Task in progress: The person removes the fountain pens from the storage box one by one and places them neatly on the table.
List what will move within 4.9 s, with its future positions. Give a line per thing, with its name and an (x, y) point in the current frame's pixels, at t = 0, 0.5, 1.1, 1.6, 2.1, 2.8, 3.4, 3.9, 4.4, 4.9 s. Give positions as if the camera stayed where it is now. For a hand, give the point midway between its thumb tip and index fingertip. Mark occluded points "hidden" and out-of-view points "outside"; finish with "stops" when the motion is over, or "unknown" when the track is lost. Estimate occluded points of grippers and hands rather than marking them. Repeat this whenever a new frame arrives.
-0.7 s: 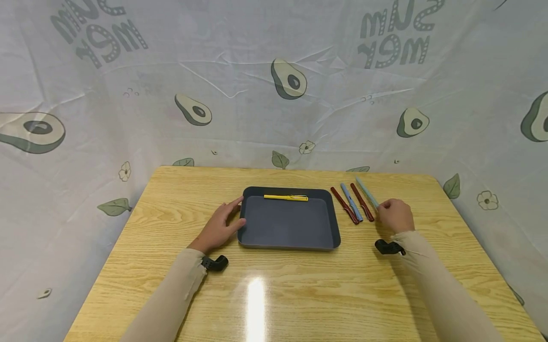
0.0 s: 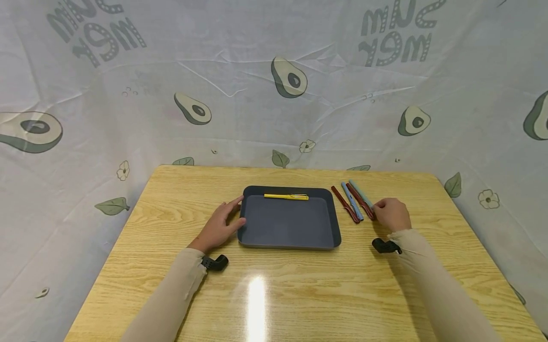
right hand: (378, 208) (373, 206) (367, 198) (351, 195) (336, 193) (329, 196) (327, 199) (321, 201) (313, 201) (304, 201)

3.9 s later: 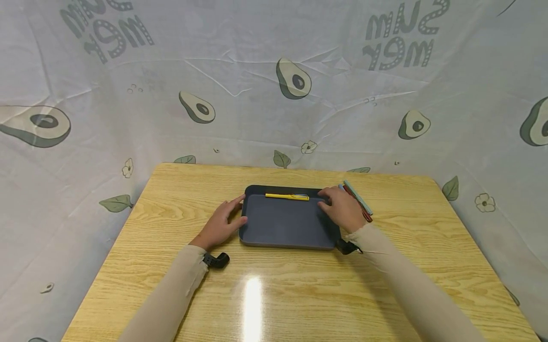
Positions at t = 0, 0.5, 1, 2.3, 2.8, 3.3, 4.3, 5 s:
yellow fountain pen: (287, 197) (287, 197) (286, 196) (287, 205) (288, 206) (295, 201) (340, 182) (364, 194)
right hand: (323, 200) (315, 201) (306, 200) (306, 209) (307, 214) (314, 208) (358, 194) (380, 205)

